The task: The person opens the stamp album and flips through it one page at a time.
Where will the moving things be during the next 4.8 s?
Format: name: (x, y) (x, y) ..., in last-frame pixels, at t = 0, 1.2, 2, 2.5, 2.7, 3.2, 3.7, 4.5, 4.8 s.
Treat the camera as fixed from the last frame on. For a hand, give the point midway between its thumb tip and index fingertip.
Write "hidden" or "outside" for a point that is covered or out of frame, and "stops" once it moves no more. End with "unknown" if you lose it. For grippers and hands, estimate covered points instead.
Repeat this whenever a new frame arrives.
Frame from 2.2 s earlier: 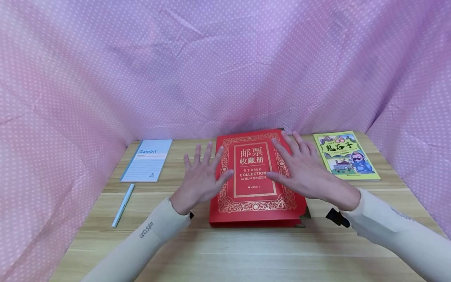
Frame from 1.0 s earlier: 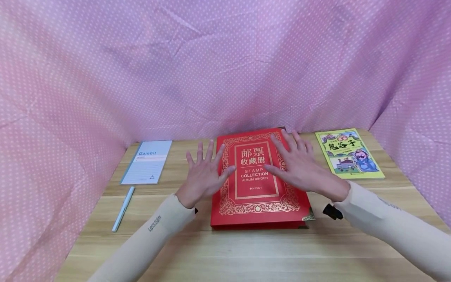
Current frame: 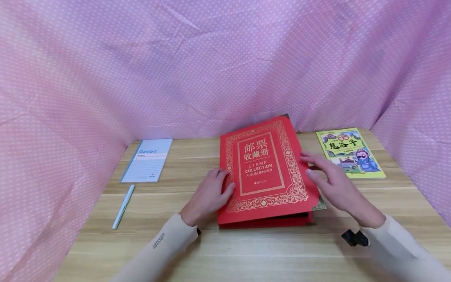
red stamp album binder: (264, 168) (244, 179) stops
black album page with white and orange stamps: hidden (287, 176) (287, 176) (287, 176) (287, 176) (290, 175) (289, 175) (283, 165) (279, 159)
left hand: (231, 184) (207, 140) (164, 187) (174, 193) (178, 198) (179, 203) stops
right hand: (303, 165) (276, 172) (315, 198) (315, 198) (315, 196) (318, 187) (316, 181) (310, 166) (313, 158)

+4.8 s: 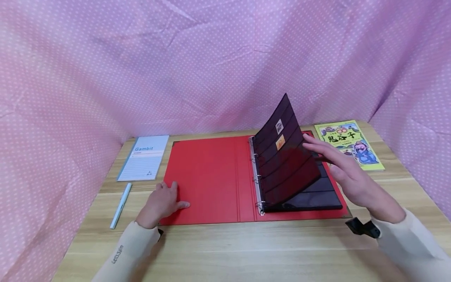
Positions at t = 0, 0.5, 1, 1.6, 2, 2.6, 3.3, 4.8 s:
black album page with white and orange stamps: (283, 157) (276, 152) (256, 153) (228, 169) (233, 171) (232, 171) (228, 171) (223, 177)
left hand: (177, 201) (177, 201) (177, 201) (185, 171) (216, 190) (213, 193) (203, 189) (197, 197)
right hand: (315, 154) (308, 152) (274, 168) (249, 202) (253, 196) (256, 185) (250, 186) (317, 187)

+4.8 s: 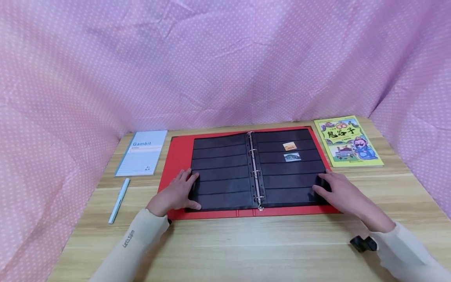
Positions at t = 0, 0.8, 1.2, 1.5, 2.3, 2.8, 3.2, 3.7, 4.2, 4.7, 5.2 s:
black album page with orange and grey stamps: (290, 167) (291, 169) (290, 169) (290, 167) (276, 152) (262, 151) (232, 151) (231, 165) (233, 166) (227, 167) (221, 172)
right hand: (316, 182) (316, 180) (314, 172) (314, 167) (301, 146) (276, 158) (254, 187) (247, 194) (256, 178) (247, 180) (246, 177)

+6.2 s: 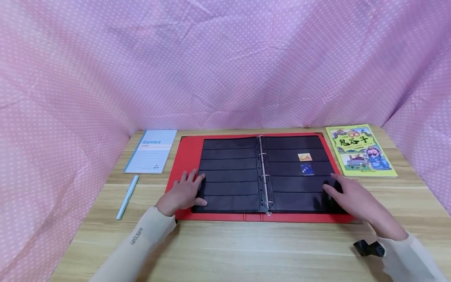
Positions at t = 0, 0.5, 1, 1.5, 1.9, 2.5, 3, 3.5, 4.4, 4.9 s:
black album page with orange and dark blue stamps: (302, 173) (301, 173) (302, 173) (302, 169) (305, 165) (304, 159) (301, 159) (273, 159) (243, 169) (243, 169)
right hand: (327, 182) (326, 182) (329, 176) (330, 169) (338, 161) (338, 155) (328, 153) (283, 170) (263, 197) (267, 186)

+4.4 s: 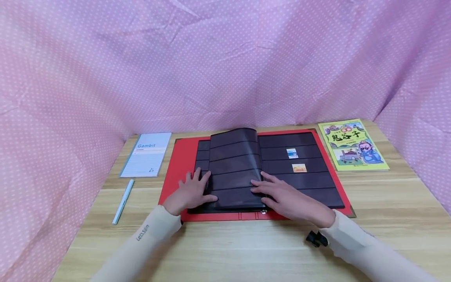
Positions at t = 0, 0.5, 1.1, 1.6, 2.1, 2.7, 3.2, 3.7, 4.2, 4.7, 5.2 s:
black album page with orange and dark blue stamps: (235, 168) (236, 168) (227, 170) (223, 174) stops
left hand: (211, 185) (209, 187) (197, 187) (194, 190) (193, 191) unknown
right hand: (256, 196) (260, 185) (247, 188) (264, 180) (317, 188) (320, 192) (322, 190) (320, 187) (319, 183) (315, 181) (305, 182)

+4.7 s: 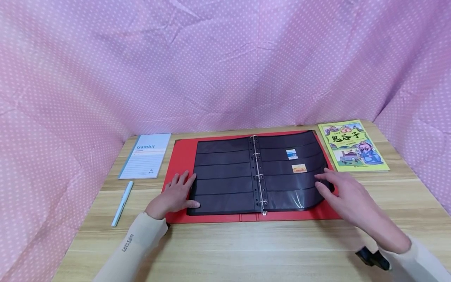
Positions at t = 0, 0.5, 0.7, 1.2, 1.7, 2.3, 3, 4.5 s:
black album page with light blue and orange stamps: (294, 172) (292, 171) (291, 170) (283, 159) (271, 157) (262, 161) (233, 168) (226, 172)
right hand: (316, 182) (307, 183) (306, 182) (303, 178) (282, 170) (268, 171) (257, 193) (247, 185)

